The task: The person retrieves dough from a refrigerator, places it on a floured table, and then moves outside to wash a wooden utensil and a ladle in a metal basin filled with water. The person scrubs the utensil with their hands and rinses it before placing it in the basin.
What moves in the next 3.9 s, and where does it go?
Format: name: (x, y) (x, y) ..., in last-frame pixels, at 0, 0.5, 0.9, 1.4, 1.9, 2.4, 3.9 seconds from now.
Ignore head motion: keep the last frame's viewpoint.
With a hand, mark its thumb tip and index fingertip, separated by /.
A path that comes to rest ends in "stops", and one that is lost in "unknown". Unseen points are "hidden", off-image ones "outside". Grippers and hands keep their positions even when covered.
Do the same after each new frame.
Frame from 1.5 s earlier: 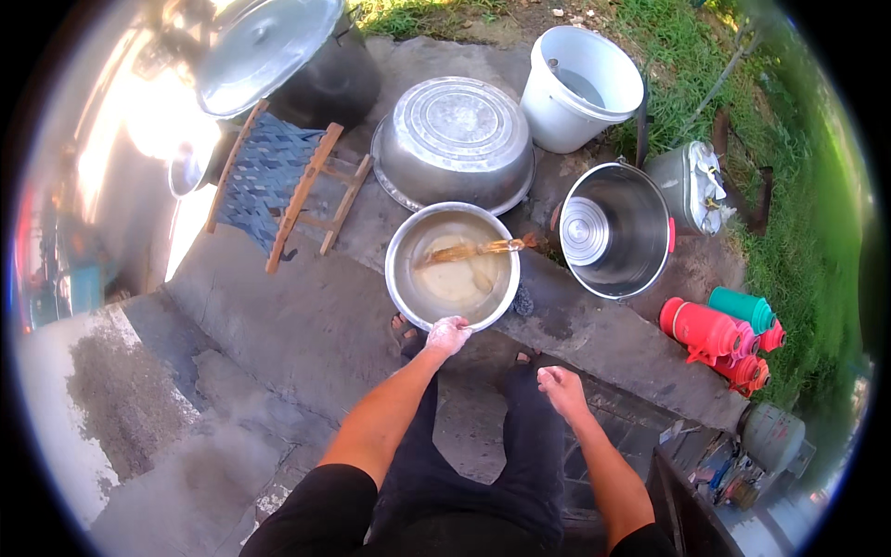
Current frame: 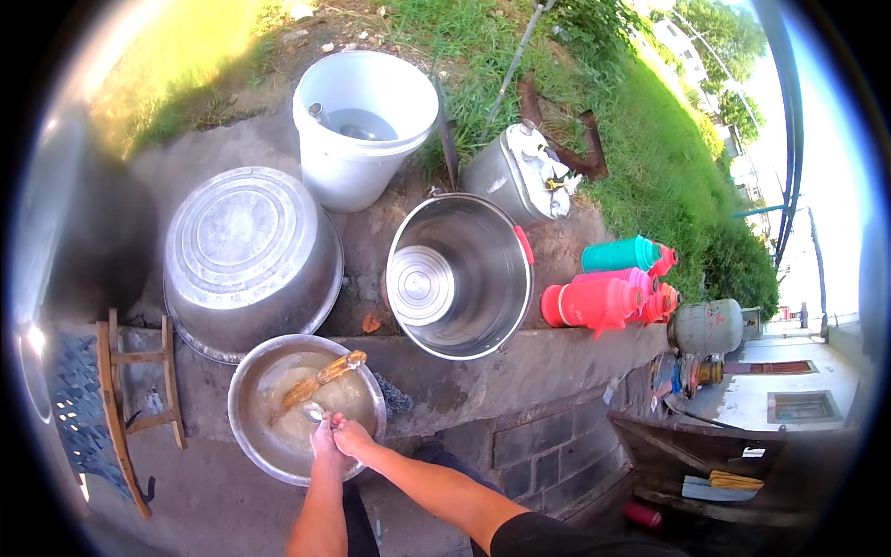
metal spoon: (316, 414) (317, 416) (305, 419) (323, 414) (295, 416) (290, 424) (308, 460)
left hand: (317, 414)/(321, 415) (311, 416)/(320, 414) (307, 415)/(314, 413) (293, 419)/(297, 419) (303, 417)/(310, 415) (284, 420)/(292, 419) (267, 429)/(278, 429)
right hand: (331, 431)/(334, 438) (330, 432)/(337, 438) (325, 432)/(334, 438) (341, 427)/(349, 433) (319, 435)/(324, 441) (319, 438)/(324, 446) (316, 461)/(329, 470)

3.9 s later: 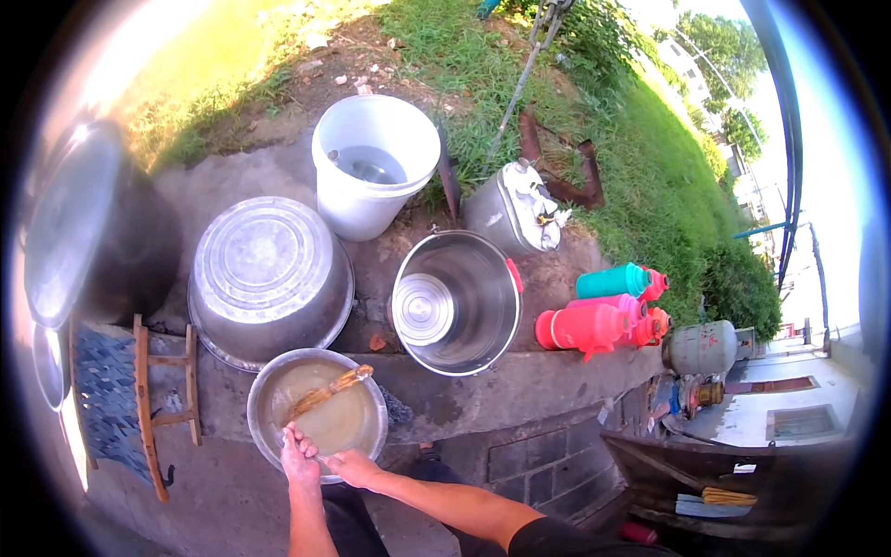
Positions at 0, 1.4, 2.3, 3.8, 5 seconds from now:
straw scrubbing brush: (330, 390) (293, 415) (374, 442) (349, 471) (320, 440)
metal spoon: (317, 458) (273, 460) (284, 471) stops
left hand: (283, 429)/(292, 429) (278, 454)/(275, 455) (285, 458)/(283, 460) (295, 461)/(287, 463) (296, 466)/(283, 463)
right hand: (326, 459)/(336, 468) (297, 419)/(297, 412) (380, 462)/(378, 447) (377, 470)/(374, 462) (364, 464)/(351, 452)

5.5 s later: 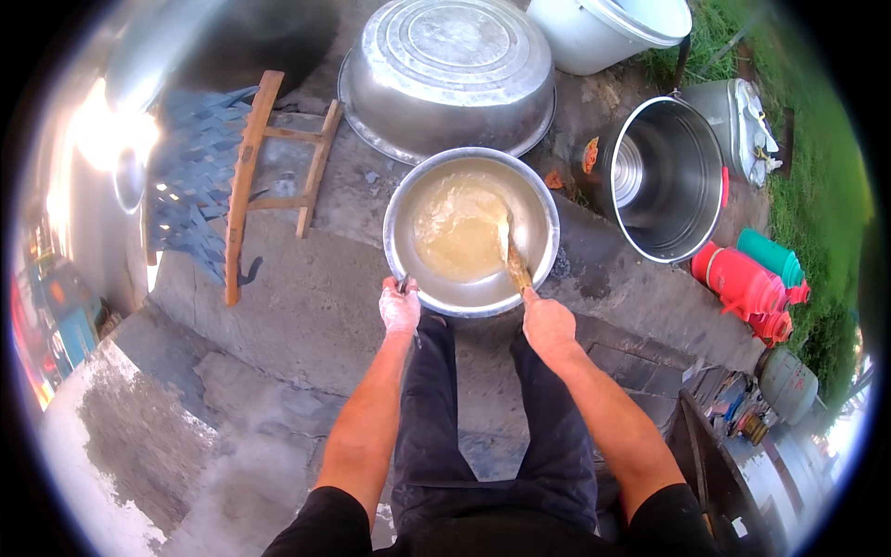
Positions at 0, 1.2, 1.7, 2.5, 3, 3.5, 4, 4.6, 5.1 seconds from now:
small steel basin: (471, 231) (465, 226) (465, 226) (463, 229) (451, 262) (426, 309) outside (450, 146) (474, 225)
straw scrubbing brush: (517, 262) (486, 285) (482, 265) (501, 249) (502, 258) (611, 329) (695, 360) (670, 297) (528, 250)
metal spoon: (404, 288) (446, 295) (467, 315) (498, 295) (530, 329) (619, 409) (655, 431) (615, 411) (541, 295)
left hand: (409, 282)/(399, 283) (431, 261)/(439, 260) (470, 282)/(474, 280) (418, 274)/(403, 269) (406, 314)/(402, 314) (400, 377)/(391, 369) (389, 16)/(396, 18) (385, 238)/(380, 224) (404, 326)/(400, 316)
right hand: (531, 303)/(529, 297) (488, 305)/(489, 315) (473, 298)/(474, 303) (504, 296)/(507, 299) (537, 335)/(539, 334) (622, 422)/(624, 415) (651, 453)/(656, 445) (639, 442)/(639, 420) (561, 382)/(579, 352)

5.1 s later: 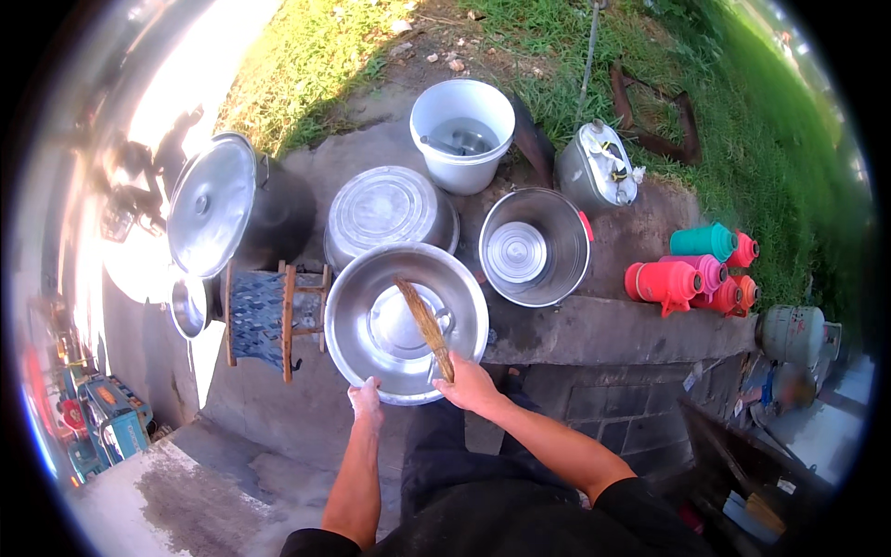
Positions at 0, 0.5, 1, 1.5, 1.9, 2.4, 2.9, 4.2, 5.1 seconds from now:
small steel basin: (405, 323) (373, 318) (366, 343) (376, 346) (369, 341) (365, 343) (384, 340) (409, 329) (408, 329)
straw scrubbing brush: (425, 327) (389, 336) stops
metal spoon: (440, 348) (378, 308) stops
long-handled steel ladle: (451, 143) (451, 143) (451, 143) (474, 144) (479, 149) (466, 143) (497, 162) (461, 306) (479, 193)
left hand: (377, 379)/(375, 375) (343, 372)/(342, 368) (358, 402)/(354, 395) (375, 410)/(370, 404) (369, 406)/(365, 401) (359, 403)/(358, 400) (376, 391)/(376, 390) (404, 367)/(402, 372) (381, 389)/(375, 388)
right hand: (439, 381)/(453, 368) (475, 251)/(480, 257) (441, 130)/(453, 144) (476, 150)/(478, 148) (491, 161)/(494, 156) (491, 186)/(495, 185) (557, 262)/(564, 243) (539, 363)/(533, 346) (505, 268)/(506, 260)

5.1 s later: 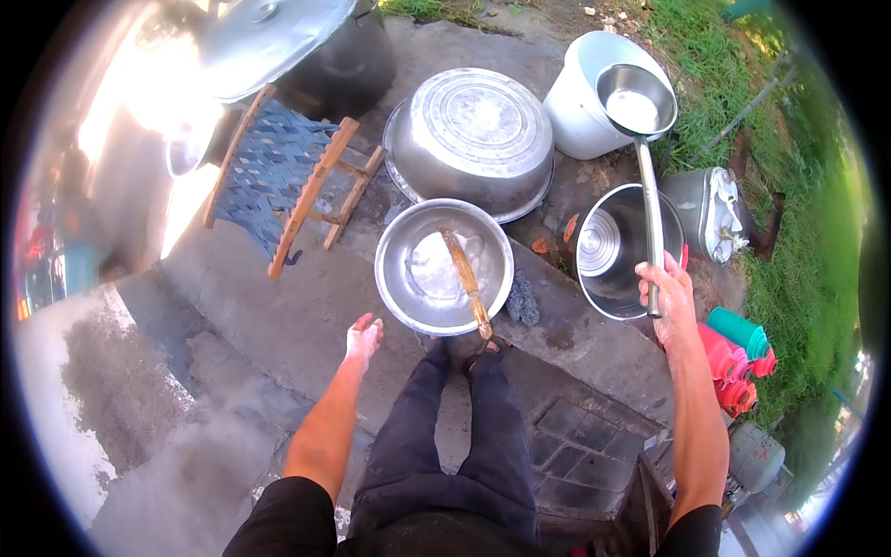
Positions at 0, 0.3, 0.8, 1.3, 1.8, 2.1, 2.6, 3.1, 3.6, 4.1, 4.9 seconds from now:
long-handled steel ladle: (646, 167) (650, 126) (680, 131) stops
left hand: (383, 321)/(374, 315) (407, 292)/(399, 282) (410, 260)/(418, 262) (411, 254)/(437, 250) (436, 255)/(440, 262) (429, 273)/(429, 275) (428, 285)/(424, 283) (440, 267)/(444, 266) (422, 252)/(428, 252) (424, 258)/(425, 258) (442, 275)/(441, 280)
right hand: (648, 270)/(648, 261) (676, 179)/(667, 174) (461, 269)/(456, 270) (435, 241)/(428, 261) (441, 263)/(434, 261) (453, 263)/(451, 259) (389, 285)/(386, 273) (450, 261)/(448, 259) (394, 292)/(393, 287) (451, 254)/(444, 253) (434, 265)/(430, 273)

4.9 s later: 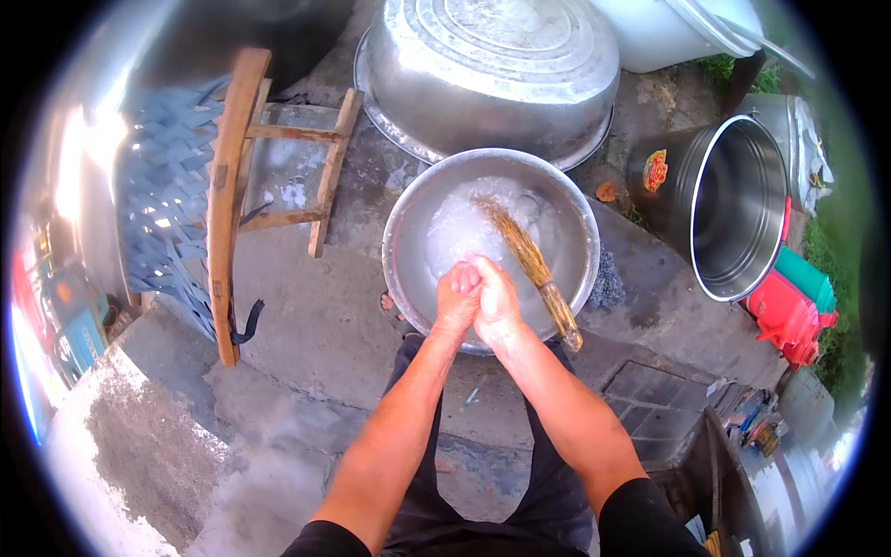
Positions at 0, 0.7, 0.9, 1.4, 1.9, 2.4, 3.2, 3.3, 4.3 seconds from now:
straw scrubbing brush: (532, 269) (495, 301) (493, 300) (495, 265) stops
metal spoon: (529, 220) (529, 220) (529, 220) (527, 225) (527, 240) (536, 249) (528, 286) (516, 298) (478, 341)
left hand: (484, 270)/(482, 273) (466, 223)/(473, 231) (467, 236)/(474, 243) (462, 263)/(443, 249) (519, 216)/(525, 223) (525, 242)/(531, 247) (506, 266)/(520, 278) (500, 262)/(513, 274) (469, 292)/(476, 295)
right hand: (470, 261)/(467, 274) (491, 308)/(493, 283) (487, 315)/(497, 283) (515, 249)/(527, 247) (517, 252)/(513, 283) (529, 267)/(519, 287) (512, 303)/(502, 321) (509, 307)/(499, 328) (492, 348)/(489, 373)

